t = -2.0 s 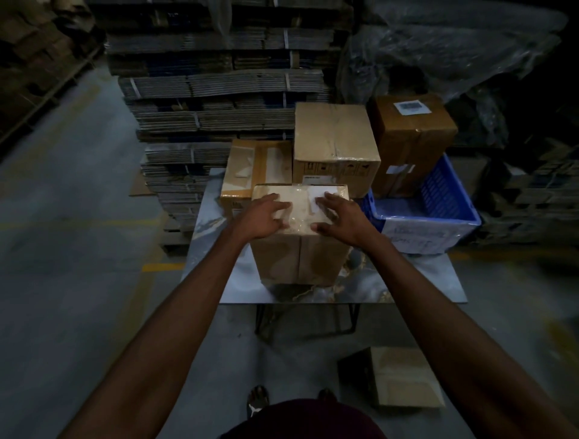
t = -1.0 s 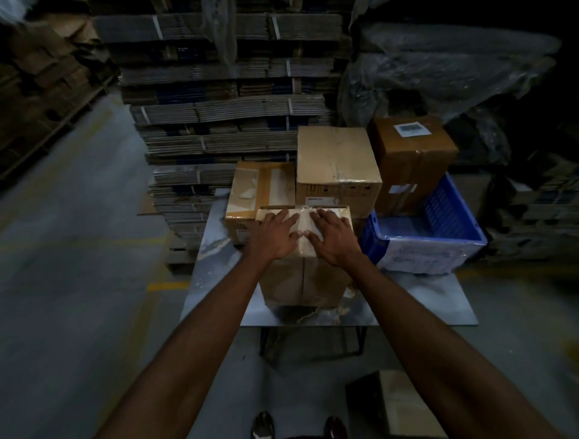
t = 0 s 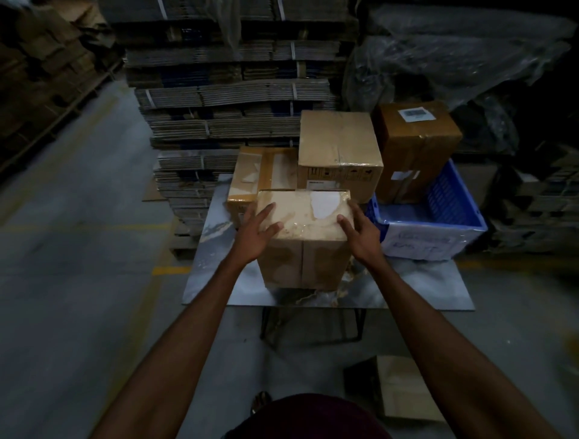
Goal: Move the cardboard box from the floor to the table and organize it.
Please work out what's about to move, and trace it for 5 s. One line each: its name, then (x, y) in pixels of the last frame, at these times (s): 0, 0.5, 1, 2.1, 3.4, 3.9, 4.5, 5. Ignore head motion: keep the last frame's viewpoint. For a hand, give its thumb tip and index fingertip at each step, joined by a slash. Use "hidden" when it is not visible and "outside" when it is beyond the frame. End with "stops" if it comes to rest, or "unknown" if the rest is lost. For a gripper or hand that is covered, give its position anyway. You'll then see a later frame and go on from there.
tan cardboard box with torn tape patches: (304, 238) (304, 259) (303, 254) (248, 259) (254, 152) (261, 151) stops
left hand: (282, 223)/(273, 204) (276, 211)/(255, 197) (282, 256)/(255, 236) (234, 255)/(215, 237) (243, 140)/(225, 128) (248, 140)/(235, 126) (248, 140)/(238, 126) (249, 149)/(246, 138)
right hand: (341, 215)/(348, 202) (329, 219)/(340, 210) (322, 257)/(343, 239) (262, 252)/(279, 228) (265, 140)/(283, 128) (272, 136)/(289, 129) (274, 138)/(291, 130) (278, 148)/(288, 138)

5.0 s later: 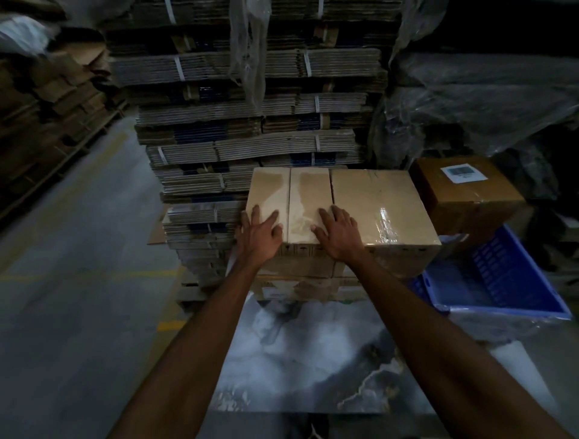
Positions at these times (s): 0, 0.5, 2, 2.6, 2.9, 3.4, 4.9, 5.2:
tan cardboard box with PICO logo: outside outside outside outside outside outside (356, 378) (360, 385)
left hand: (279, 226)/(275, 211) (321, 337)/(314, 310) outside outside outside outside/(483, 433) outside/(364, 394) outside/(364, 402)
right hand: (314, 226)/(323, 209) (341, 343)/(352, 320) outside outside outside outside (381, 392)/(388, 361) (378, 403)/(387, 369)

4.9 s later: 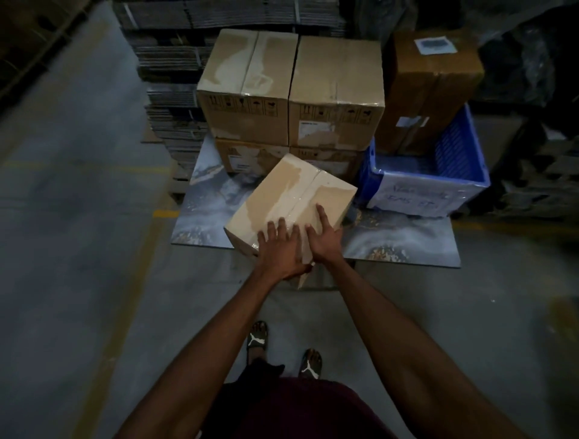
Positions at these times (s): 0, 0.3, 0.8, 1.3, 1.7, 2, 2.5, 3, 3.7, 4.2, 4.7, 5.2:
tan cardboard box with PICO logo: (290, 215) (293, 220) (286, 212) (278, 214) (269, 205) (285, 195) (291, 197) stops
left hand: (313, 266)/(293, 223) (306, 270)/(291, 227) (277, 234)/(284, 217) (270, 232)/(280, 212) (277, 220)/(278, 202) (292, 210)/(292, 193) (285, 220)/(286, 205) (286, 220)/(285, 216) (251, 221)/(258, 217) (250, 217)/(250, 205) (255, 204)/(250, 185) (263, 202)/(263, 193)
right hand: (308, 224)/(320, 206) (304, 231)/(318, 211) (305, 218)/(320, 201) (304, 206)/(304, 188) (287, 210)/(297, 191) (297, 224)/(306, 211) (295, 218)/(304, 204) (300, 225)/(295, 214) (324, 227)/(321, 218) (329, 222)/(333, 211) (329, 204)/(340, 194) (316, 207)/(323, 198)

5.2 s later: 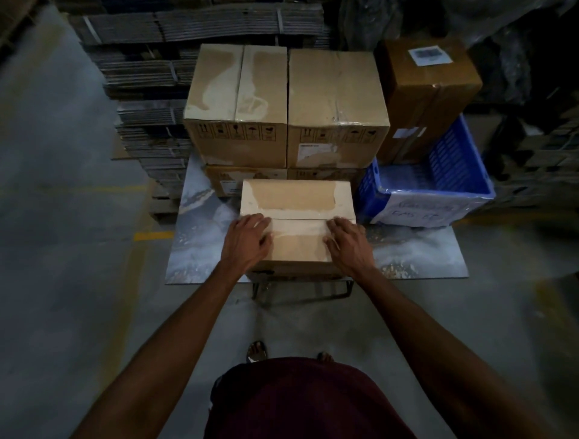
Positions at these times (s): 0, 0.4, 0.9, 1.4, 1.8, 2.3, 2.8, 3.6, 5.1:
left hand: (269, 236)/(266, 223) (292, 239)/(286, 224) (291, 228)/(292, 212) (289, 209)/(289, 194) (285, 208)/(278, 187) (278, 204)/(272, 182) (281, 203)/(276, 180) (285, 233)/(275, 210) (290, 197)/(289, 176)
right hand: (327, 237)/(331, 224) (305, 237)/(310, 224) (305, 226)/(305, 214) (296, 211)/(301, 196) (301, 209)/(311, 187) (314, 205)/(324, 183) (317, 195)/(323, 177) (305, 235)/(314, 212) (309, 193)/(313, 174)

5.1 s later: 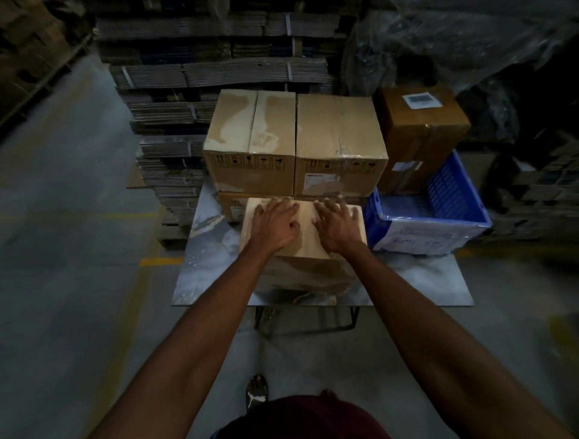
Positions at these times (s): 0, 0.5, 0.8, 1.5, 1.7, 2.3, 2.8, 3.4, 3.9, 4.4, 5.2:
left hand: (297, 221)/(296, 202) (305, 221)/(297, 201) (304, 224)/(296, 204) (290, 233)/(280, 211) (292, 233)/(285, 215) (292, 241)/(291, 224) (302, 245)/(299, 226) (299, 252)/(299, 233) (296, 253)/(294, 240) (284, 255)/(283, 242) (275, 246)/(270, 231)
right hand: (315, 218)/(318, 200) (313, 219)/(314, 201) (313, 223)/(316, 203) (327, 231)/(336, 210) (326, 230)/(326, 214) (311, 240)/(316, 223) (308, 243)/(308, 227) (308, 252)/(308, 232) (314, 253)/(313, 239) (330, 255)/(327, 240) (347, 246)/(347, 232)

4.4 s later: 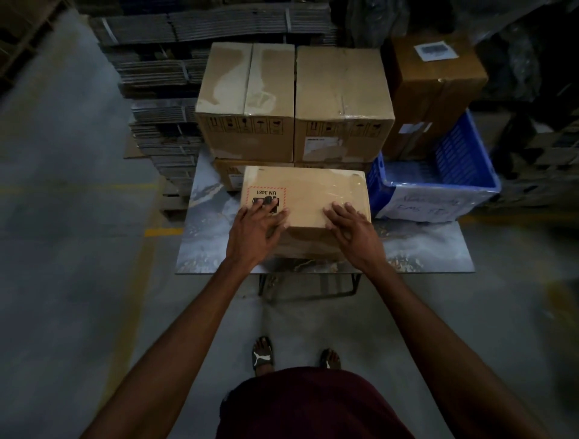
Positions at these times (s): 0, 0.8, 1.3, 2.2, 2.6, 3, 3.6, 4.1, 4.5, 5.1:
tan cardboard box with PICO logo: (305, 212) (305, 210) (305, 210) (306, 206) (306, 208) (313, 225) (307, 218) (304, 227) (304, 239) (305, 238)
left hand: (283, 223)/(283, 210) (274, 214)/(269, 199) (274, 196)/(267, 178) (276, 191)/(267, 171) (260, 216)/(251, 198) (270, 212)/(252, 186) (272, 213)/(254, 189) (283, 199)/(273, 177) (287, 216)/(281, 193) (290, 214)/(288, 196)
right hand: (331, 223)/(328, 207) (348, 213)/(349, 199) (351, 194)/(354, 178) (348, 184)/(353, 173) (354, 214)/(372, 196) (354, 211)/(388, 180) (340, 208)/(353, 184) (320, 200)/(326, 180) (311, 212)/(321, 192) (310, 210)/(312, 190)

